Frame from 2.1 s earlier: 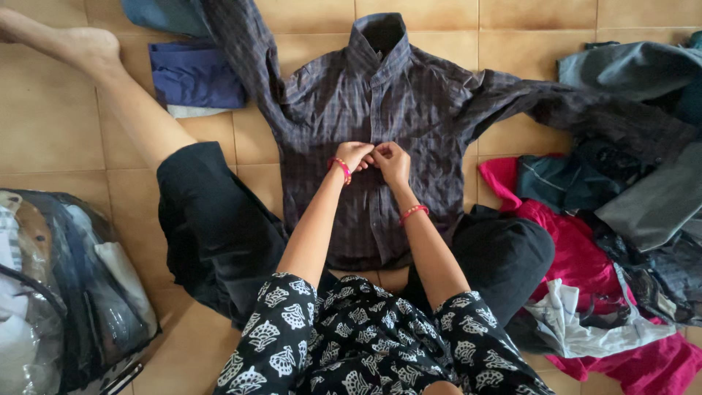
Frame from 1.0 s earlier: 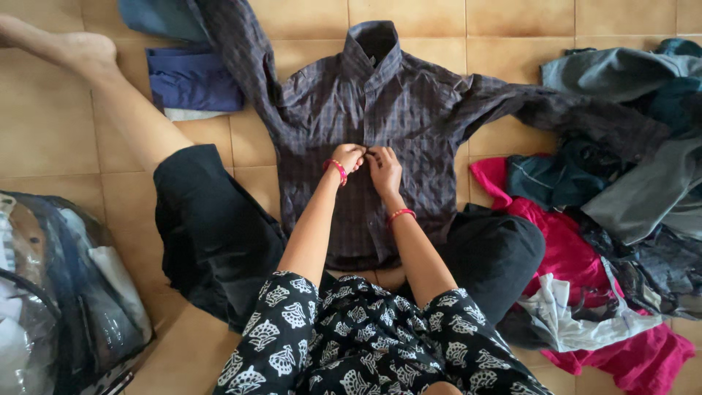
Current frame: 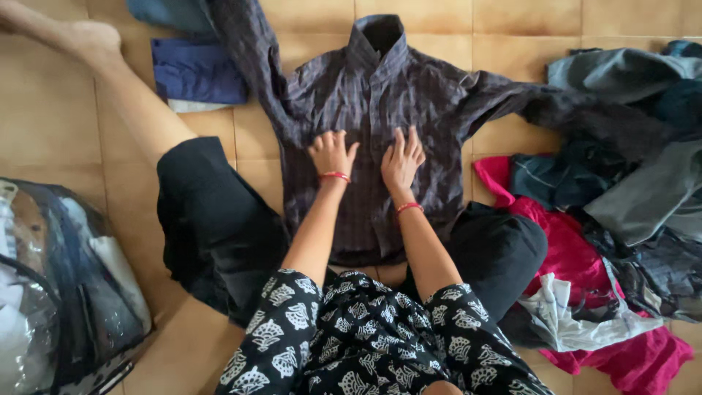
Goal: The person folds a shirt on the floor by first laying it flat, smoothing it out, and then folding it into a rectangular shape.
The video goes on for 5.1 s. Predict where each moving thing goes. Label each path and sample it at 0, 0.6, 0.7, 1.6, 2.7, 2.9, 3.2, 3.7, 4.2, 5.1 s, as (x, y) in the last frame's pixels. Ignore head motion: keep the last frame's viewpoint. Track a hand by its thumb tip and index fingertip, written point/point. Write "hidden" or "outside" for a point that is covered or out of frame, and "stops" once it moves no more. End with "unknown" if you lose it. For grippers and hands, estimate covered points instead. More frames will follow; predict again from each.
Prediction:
dark purple plaid shirt: (371, 145) (373, 170) (373, 175) (375, 183) (374, 180) stops
left hand: (355, 145)/(341, 135) (347, 185)/(332, 159) (348, 192)/(331, 168) (362, 148)/(367, 138) (372, 135)/(375, 139) (373, 135)/(374, 140) (372, 135)/(374, 139) (367, 139)/(371, 140) (369, 139)/(372, 142) (373, 138)/(373, 141)
right hand: (390, 147)/(399, 130) (388, 180)/(406, 162) (389, 191)/(410, 174) (380, 137)/(388, 138) (381, 140)/(383, 138) (381, 140)/(383, 138) (382, 138)/(381, 135) (376, 143)/(379, 141) stops

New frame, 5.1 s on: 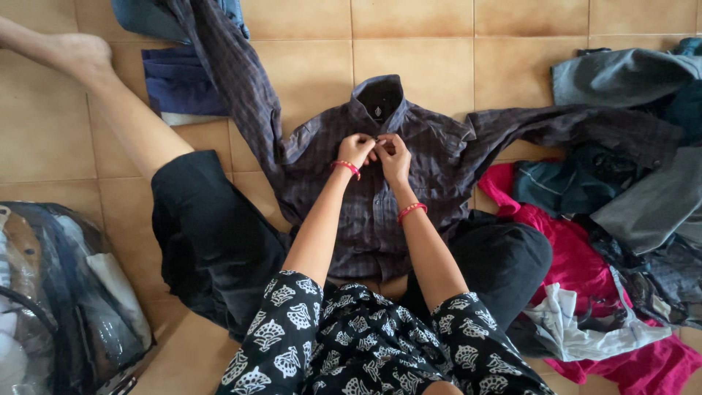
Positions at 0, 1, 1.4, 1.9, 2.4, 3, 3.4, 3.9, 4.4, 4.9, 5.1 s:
dark purple plaid shirt: (374, 181) (372, 182) (373, 183) (368, 181) (384, 213) (386, 225) (379, 219) (376, 221) (376, 224) (381, 227) (383, 236)
left hand: (375, 139)/(375, 143) (371, 141)/(372, 142) (368, 144)/(372, 138) (366, 123)/(365, 126) (392, 209)/(387, 201) (402, 223)/(395, 217) (393, 215)/(386, 207) (386, 215)/(380, 208) (380, 205)/(375, 209) (392, 210)/(382, 192) (397, 232)/(422, 223)
right hand: (377, 145)/(380, 138) (373, 149)/(380, 141) (379, 145)/(384, 143) (395, 158)/(396, 158) (400, 209)/(401, 204) (408, 216)/(409, 211) (401, 211)/(404, 206) (394, 215)/(396, 211) (384, 228)/(392, 225) (389, 226)/(401, 219) (395, 232)/(407, 224)

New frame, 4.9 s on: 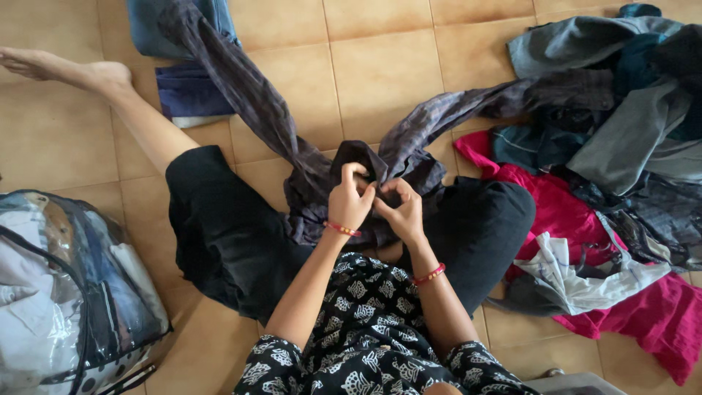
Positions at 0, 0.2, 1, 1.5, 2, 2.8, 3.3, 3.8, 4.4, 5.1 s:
left hand: (374, 183)/(364, 169) (376, 189)/(392, 174) (376, 199)/(381, 186) (375, 201)/(378, 188) (378, 198)/(378, 189) (378, 193)/(381, 182) (378, 198)/(379, 192) (377, 193)/(376, 187) (377, 191)/(379, 183) (377, 197)/(374, 184)
right hand: (374, 199)/(383, 191) (380, 202)/(388, 193) (384, 202)/(392, 193) (383, 201)/(395, 193) (384, 198)/(394, 192) (400, 190)/(405, 184) (387, 201)/(385, 191) (386, 196)/(387, 188) (386, 192)/(387, 186) (391, 192)/(389, 185)

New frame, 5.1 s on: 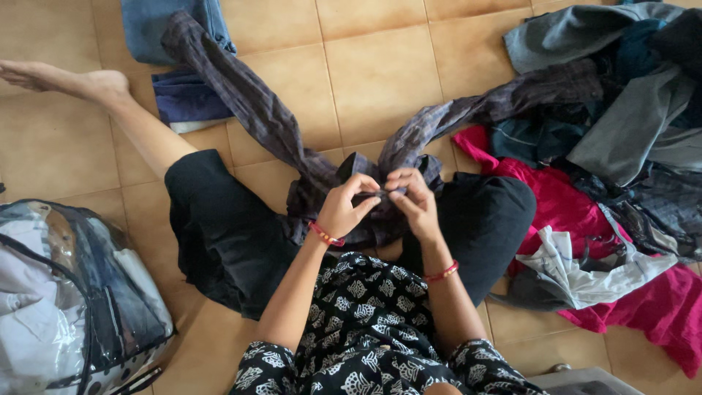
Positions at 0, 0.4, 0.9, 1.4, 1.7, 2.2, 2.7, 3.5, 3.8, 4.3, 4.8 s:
left hand: (377, 200)/(374, 187) (366, 192)/(357, 179) (355, 191)/(342, 192) (360, 188)/(351, 194) (360, 183)/(351, 189) (354, 185)/(352, 181) (333, 180)/(344, 173) (353, 182)/(355, 188) (338, 179)/(347, 180) (355, 200)/(348, 175) (328, 192)/(329, 173)
right hand: (391, 194)/(389, 188) (403, 187)/(389, 180) (395, 207)/(387, 200) (368, 210)/(385, 202) (377, 204)/(383, 200) (393, 200)/(398, 187) (412, 190)/(407, 169) (406, 177)/(403, 177) (410, 175)/(399, 177) (417, 185)/(402, 172) (414, 184)/(413, 170)

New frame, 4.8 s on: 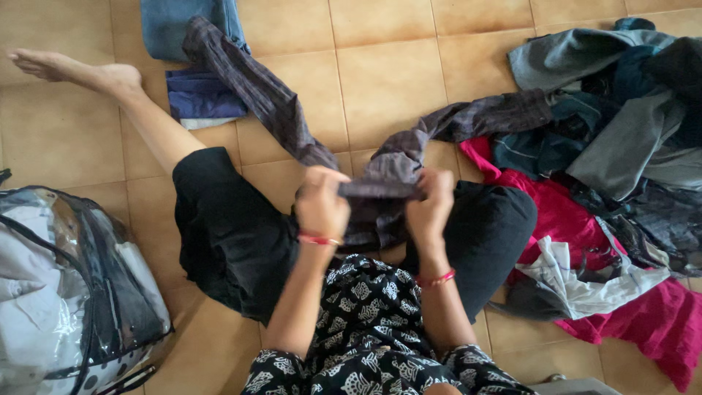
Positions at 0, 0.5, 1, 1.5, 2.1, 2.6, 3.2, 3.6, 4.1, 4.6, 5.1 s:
left hand: (336, 194)/(338, 175) (360, 199)/(357, 168) (359, 191)/(362, 166) (366, 195)/(361, 170) (354, 157)/(354, 146) (365, 179)/(367, 161) (370, 190)/(372, 185) (366, 197)/(368, 183) (362, 188)/(357, 179) (368, 187)/(366, 167) (348, 184)/(360, 159)
right hand: (421, 190)/(420, 176) (390, 190)/(396, 168) (383, 199)/(395, 167) (400, 196)/(397, 169) (387, 192)/(387, 187) (397, 199)/(396, 190) (399, 182)/(393, 189) (388, 187)/(382, 196) (388, 183)/(387, 197) (403, 188)/(403, 178) (411, 188)/(419, 163)

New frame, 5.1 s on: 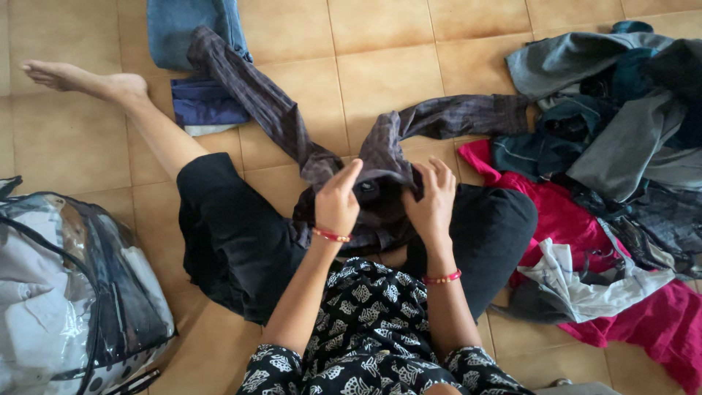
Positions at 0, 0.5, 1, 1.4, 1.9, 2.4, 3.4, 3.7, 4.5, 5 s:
dark purple plaid shirt: (373, 199) (375, 197) (371, 198) (371, 201) (366, 203) (353, 202) (353, 136) (347, 136) (394, 113) (391, 113)
left hand: (349, 186)/(360, 161) (347, 191)/(349, 163) (356, 186)/(351, 167) (363, 183)/(366, 165) (327, 179)/(327, 161) (287, 159)/(293, 150) (271, 77)/(234, 48) (304, 184)/(280, 157) (343, 159)/(343, 135) (274, 152)/(277, 136)
right hand: (411, 189)/(418, 165) (422, 180)/(419, 160) (379, 197)/(390, 191) (370, 208)/(368, 193) (419, 188)/(412, 181) (400, 164)/(386, 160) (453, 85)/(485, 50) (428, 191)/(450, 174) (436, 159)/(462, 149) (413, 198)/(414, 168)

